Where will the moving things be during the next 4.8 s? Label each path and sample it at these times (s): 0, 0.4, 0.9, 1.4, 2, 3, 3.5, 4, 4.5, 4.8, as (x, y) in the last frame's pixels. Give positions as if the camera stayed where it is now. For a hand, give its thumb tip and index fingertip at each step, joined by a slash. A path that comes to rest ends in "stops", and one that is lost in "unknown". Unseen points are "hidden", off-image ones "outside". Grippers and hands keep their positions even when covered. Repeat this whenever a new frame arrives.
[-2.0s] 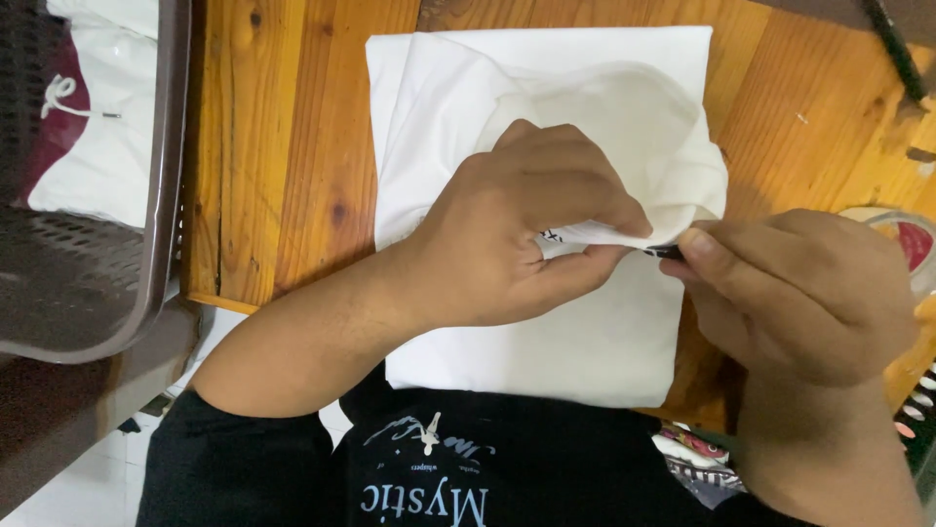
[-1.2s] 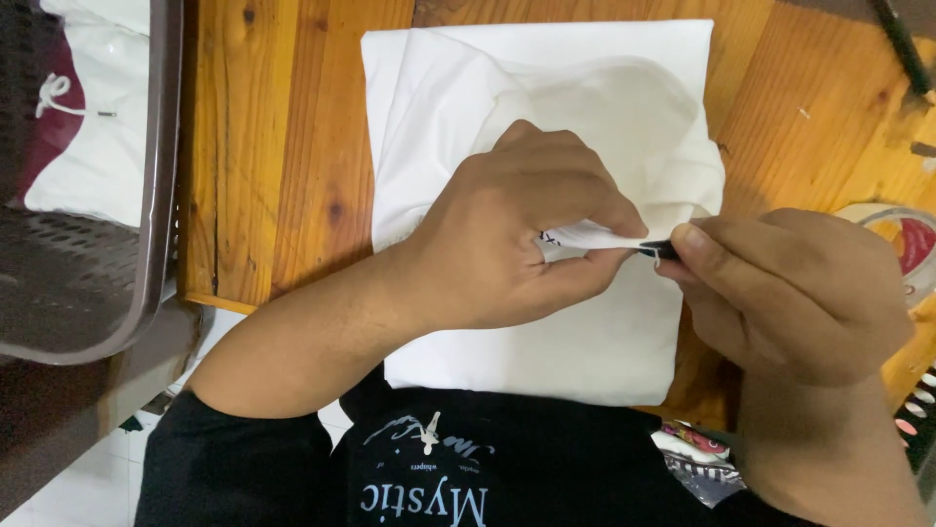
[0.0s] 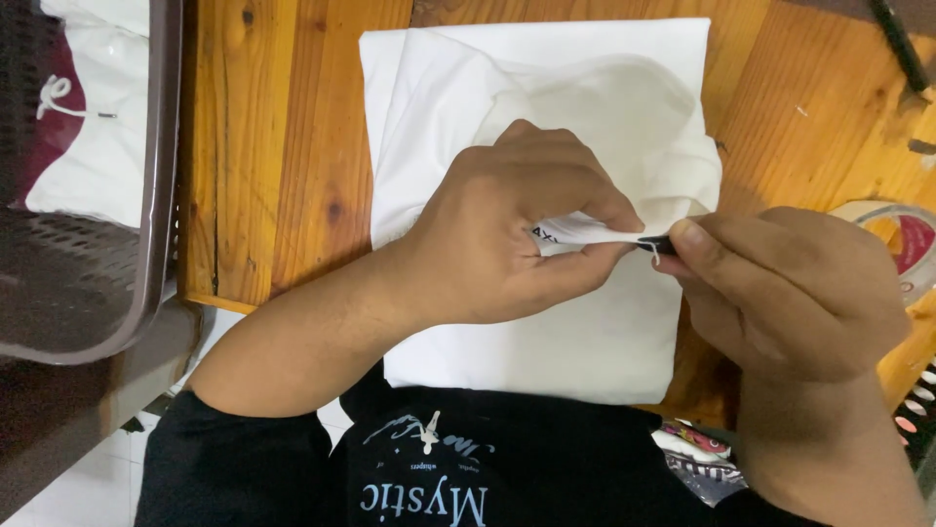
left hand: (623, 237)/(630, 236) (620, 238)/(632, 237) (622, 236)/(629, 234) (622, 240)/(628, 239) (620, 242)/(625, 240) (618, 242)/(629, 241) (620, 239)/(625, 242) (618, 243)/(623, 247) stops

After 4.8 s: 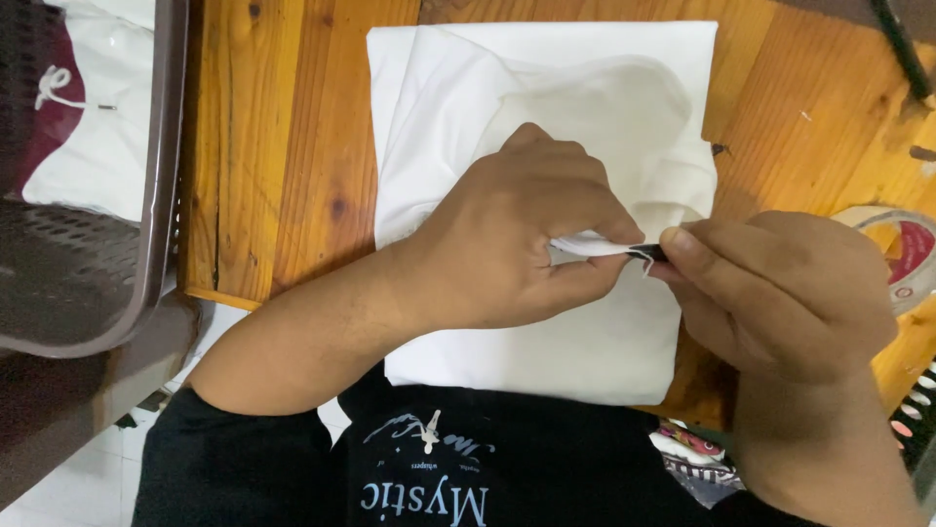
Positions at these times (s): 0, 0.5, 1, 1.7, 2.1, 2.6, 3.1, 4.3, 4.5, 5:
small black thread snips: (657, 253) (649, 254) (647, 253) (647, 258) (646, 256) (645, 257) (646, 259) (648, 258) (676, 251) (724, 285)
left hand: (621, 247)/(627, 251) (617, 251)/(626, 254) (616, 254)/(624, 252) (614, 257)/(623, 260) (614, 255)/(620, 260) (615, 255)/(619, 259) (616, 258)/(620, 257) (622, 258)/(620, 264) (628, 254)/(626, 247) (618, 236)/(651, 237)
right hand: (654, 261)/(680, 244) (650, 258)/(671, 244) (654, 250)/(668, 244) (648, 259)/(666, 249) (644, 256)/(664, 247) (638, 261)/(663, 247) (642, 261)/(667, 251) (645, 263)/(668, 249) (670, 261)/(695, 234) (675, 225)/(678, 218)

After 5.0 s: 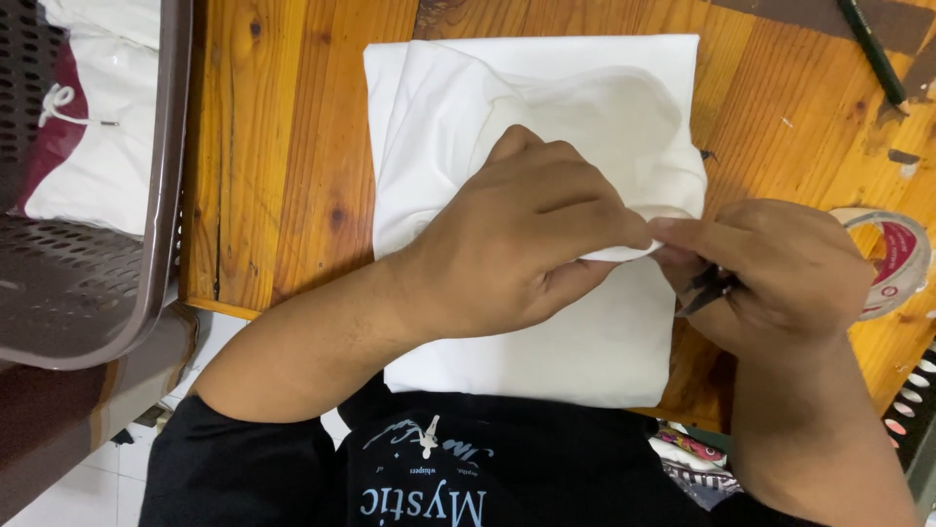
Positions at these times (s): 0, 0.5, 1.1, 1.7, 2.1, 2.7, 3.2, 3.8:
small black thread snips: (711, 285) (720, 285) (731, 267) (665, 258) (658, 261) (655, 258) stops
left hand: (607, 240)/(637, 239) (596, 222)/(624, 231) (614, 240)/(622, 239) (612, 247)/(632, 244) (612, 246)/(630, 251) (615, 252)/(623, 248) stops
right hand: (663, 229)/(665, 223) (646, 256)/(672, 216) (635, 255)/(680, 217) (646, 264)/(681, 246) (642, 267)/(678, 251) (638, 266)/(674, 251) stops

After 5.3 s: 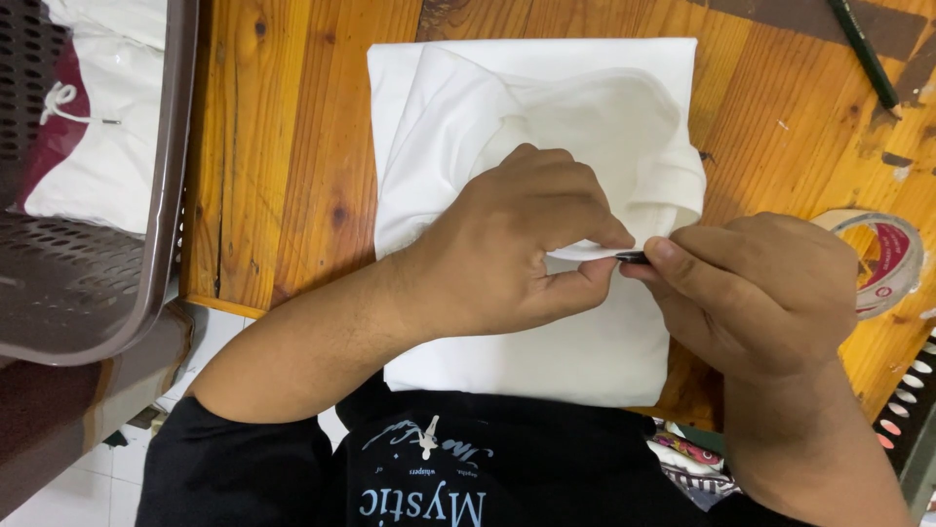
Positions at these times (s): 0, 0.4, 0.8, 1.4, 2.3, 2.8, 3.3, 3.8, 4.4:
small black thread snips: (641, 258) (656, 255) (643, 255) (638, 254) (631, 256) (627, 259) (629, 260) (880, 168) (714, 279)
left hand: (615, 256)/(618, 253) (605, 250)/(618, 246) (607, 252)/(618, 247) (611, 260)/(620, 254) (604, 262)/(615, 256) (605, 263)/(614, 259) (608, 267)/(617, 261) (591, 238)/(620, 231) (609, 237)/(626, 238)
right hand: (627, 267)/(659, 248) (643, 263)/(676, 244) (629, 265)/(659, 244) (624, 260)/(656, 245) (625, 261)/(645, 246) (618, 263)/(645, 244) (620, 265)/(645, 250) (869, 187)/(909, 121) (626, 257)/(659, 231)

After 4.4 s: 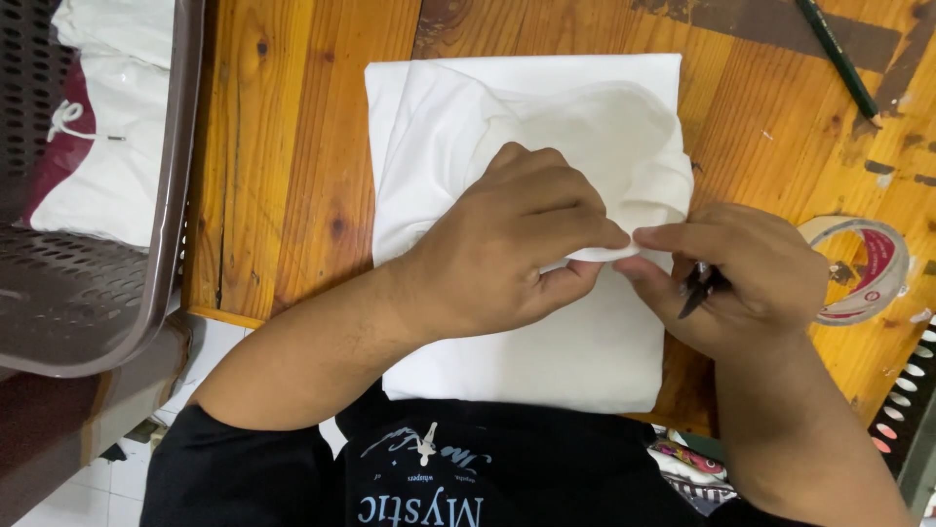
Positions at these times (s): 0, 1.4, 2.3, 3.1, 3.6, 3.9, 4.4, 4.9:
small black thread snips: (701, 284) (633, 267) stops
left hand: (597, 244)/(613, 245) (594, 262)/(615, 257) (597, 264)/(613, 256) stops
right hand: (616, 263)/(647, 238) (624, 267)/(649, 255) stops

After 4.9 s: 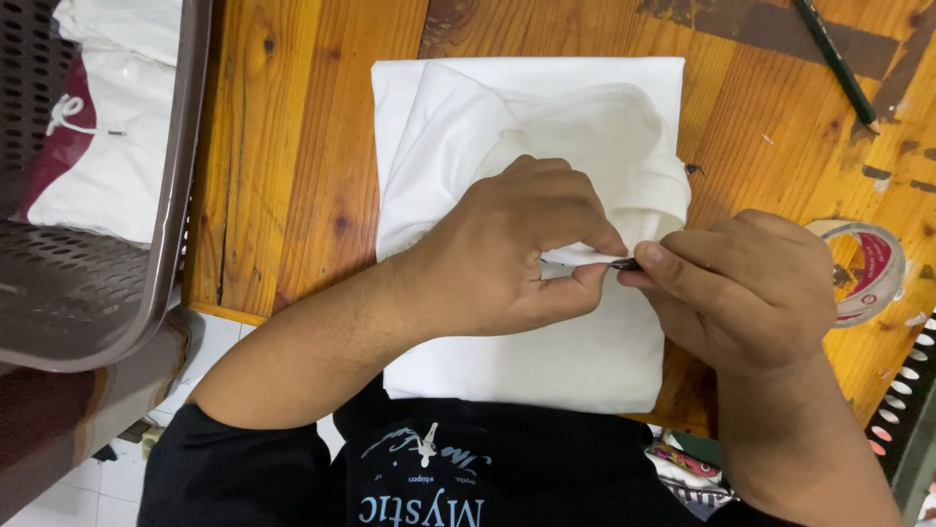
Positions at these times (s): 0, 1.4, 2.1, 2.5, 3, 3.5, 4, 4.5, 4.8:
small black thread snips: (632, 263) (628, 264) (629, 262) (637, 263) (628, 263) (659, 256) (781, 182) (677, 195) (663, 190)
left hand: (602, 268)/(616, 259) (603, 268)/(616, 258) (601, 266)/(611, 257) (600, 267)/(613, 257) (600, 265)/(615, 256) (601, 260)/(615, 251) (546, 143)/(576, 100) (550, 147)/(554, 151) (487, 98)/(497, 79)
right hand: (624, 270)/(649, 255) (617, 273)/(645, 257) (621, 268)/(649, 256) (628, 268)/(656, 255) (618, 270)/(646, 259) (654, 263)/(673, 248) (750, 168)/(767, 156) (614, 190)/(634, 159) (623, 169)/(628, 162)

